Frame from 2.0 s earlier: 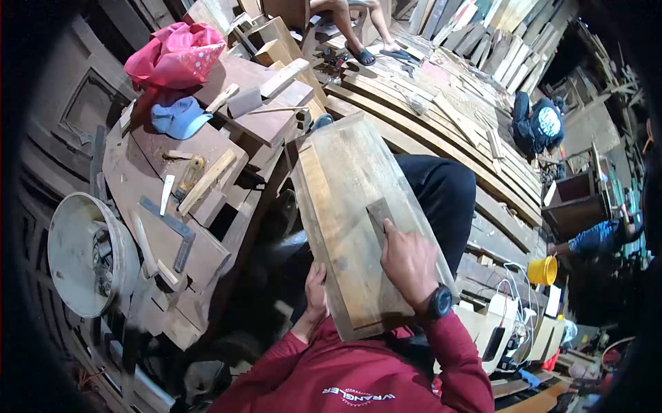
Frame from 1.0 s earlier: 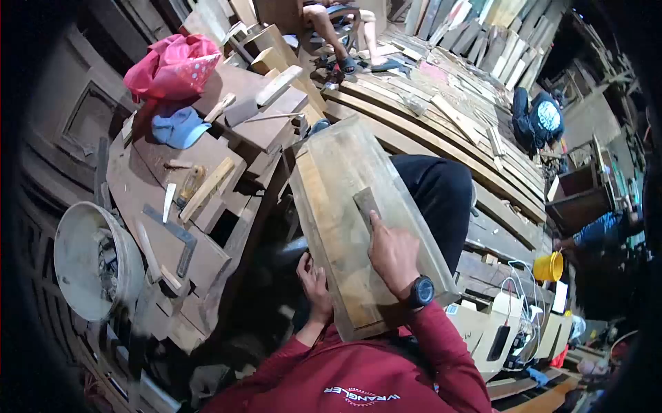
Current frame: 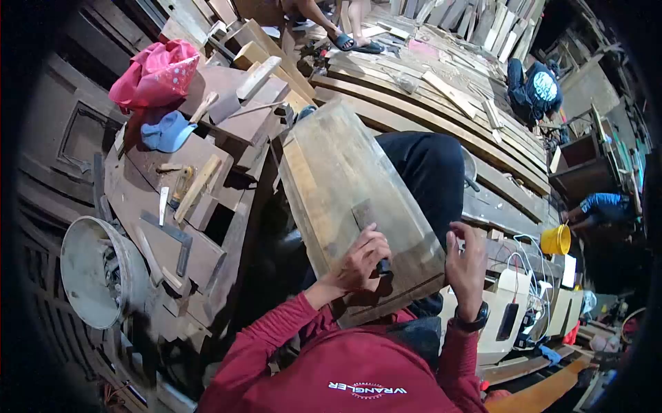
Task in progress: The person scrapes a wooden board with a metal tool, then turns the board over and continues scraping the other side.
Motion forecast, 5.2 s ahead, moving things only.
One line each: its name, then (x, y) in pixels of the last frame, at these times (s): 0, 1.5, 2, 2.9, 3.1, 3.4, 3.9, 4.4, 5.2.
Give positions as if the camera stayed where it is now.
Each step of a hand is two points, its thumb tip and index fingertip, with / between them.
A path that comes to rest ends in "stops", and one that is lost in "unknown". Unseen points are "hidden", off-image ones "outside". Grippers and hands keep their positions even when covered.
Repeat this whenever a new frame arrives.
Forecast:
flat metal scraper blade: (366, 222) (378, 226) (397, 259) (373, 228) (379, 242) (392, 252) (369, 230) (383, 245) (358, 214)
left hand: (389, 270)/(388, 258) (412, 279)/(398, 283) (418, 297)/(402, 303) (401, 270)/(385, 276) (401, 281)/(385, 285) (404, 294)/(386, 295) (396, 267)/(382, 275) (402, 284)/(384, 288) (391, 254)/(375, 259)
right hand: (452, 235)/(454, 227) (442, 244)/(437, 247) (441, 243)/(437, 248) (427, 242)/(438, 236) (426, 243)/(437, 234) (426, 242)/(436, 238) (427, 243)/(438, 233) stops

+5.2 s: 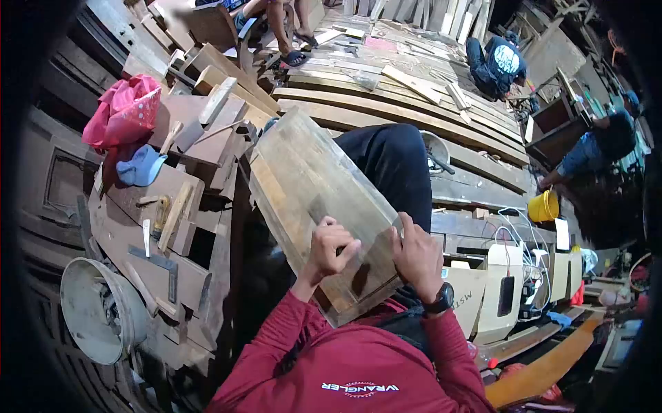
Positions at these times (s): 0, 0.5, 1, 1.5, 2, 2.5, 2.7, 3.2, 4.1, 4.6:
flat metal scraper blade: (322, 215) (356, 243) (336, 226) (337, 224) (337, 222) (342, 227) (343, 228) (336, 227) stops
left hand: (361, 249)/(346, 256) (381, 279)/(362, 283) (368, 264)/(350, 270) (365, 263)/(349, 269) (357, 260)/(340, 270) stops

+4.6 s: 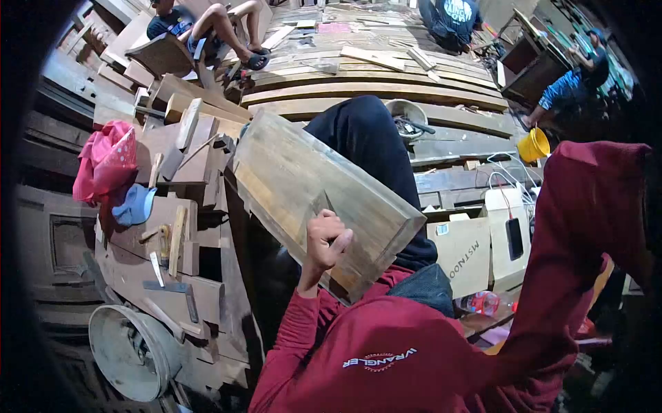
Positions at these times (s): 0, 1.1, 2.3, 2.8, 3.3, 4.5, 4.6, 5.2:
flat metal scraper blade: (322, 204) (332, 210) (344, 219) (323, 212) (343, 221) (333, 218) (308, 207) (331, 211)
left hand: (350, 231)/(339, 245) (368, 242)/(358, 245) (374, 257)/(361, 260) (358, 242)/(346, 248) (372, 256)/(359, 260) (366, 245)/(353, 254) (352, 234)/(343, 244) (372, 244)/(363, 249)

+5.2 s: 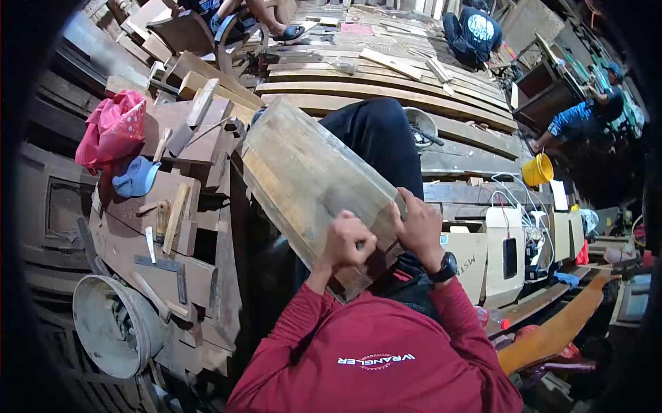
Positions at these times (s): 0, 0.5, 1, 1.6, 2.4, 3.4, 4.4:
flat metal scraper blade: (339, 206) (354, 216) (334, 205) (351, 215) (355, 213) (332, 200) (352, 203)
left hand: (376, 244)/(367, 248) (381, 251)/(368, 255) (373, 240)/(358, 247) (377, 248)/(361, 252) (378, 256)/(366, 259) (367, 230)/(354, 240) (382, 238)/(367, 246)

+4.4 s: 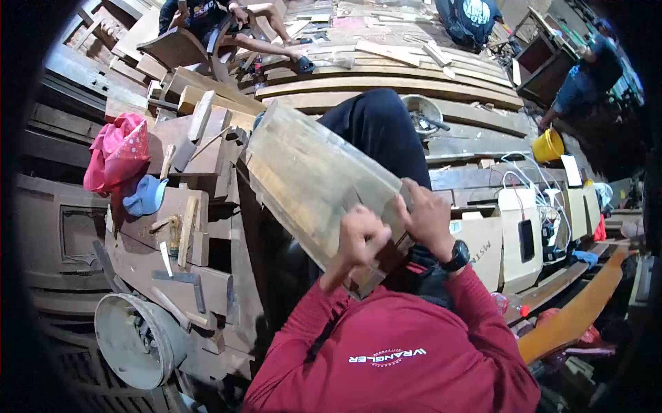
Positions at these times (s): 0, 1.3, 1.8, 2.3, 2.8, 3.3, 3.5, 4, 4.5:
flat metal scraper blade: (354, 200) (341, 212) (362, 230) (340, 213) (345, 220) (331, 212) (351, 226) (338, 218) (324, 206)
left hand: (387, 233)/(373, 243) (381, 234)/(369, 247) (398, 256)/(385, 265) (381, 233)/(370, 247) (369, 242)/(361, 255) (371, 235)/(360, 249) (377, 252)/(364, 263) (372, 244)/(360, 256) (362, 224)/(354, 237)

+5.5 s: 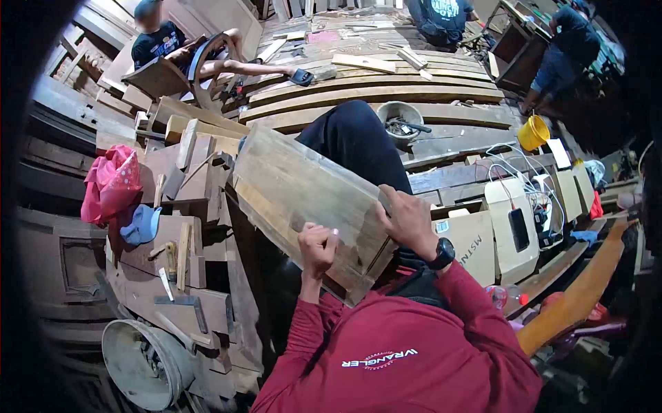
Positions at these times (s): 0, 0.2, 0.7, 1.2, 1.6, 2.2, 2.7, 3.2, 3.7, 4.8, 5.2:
flat metal scraper blade: (304, 221) (325, 233) (313, 234) (327, 241) (307, 236) (319, 247) (315, 242) (321, 251) (299, 240) (290, 224) (277, 221)
left hand: (341, 238)/(333, 253) (348, 257)/(340, 269) (350, 257)/(338, 268) (358, 263)/(344, 274) (344, 256)/(334, 268) (343, 274)/(333, 283) (345, 263)/(336, 274) (347, 269)/(340, 282) (331, 262)/(324, 273) (315, 247)/(308, 256) (305, 236)/(299, 249)

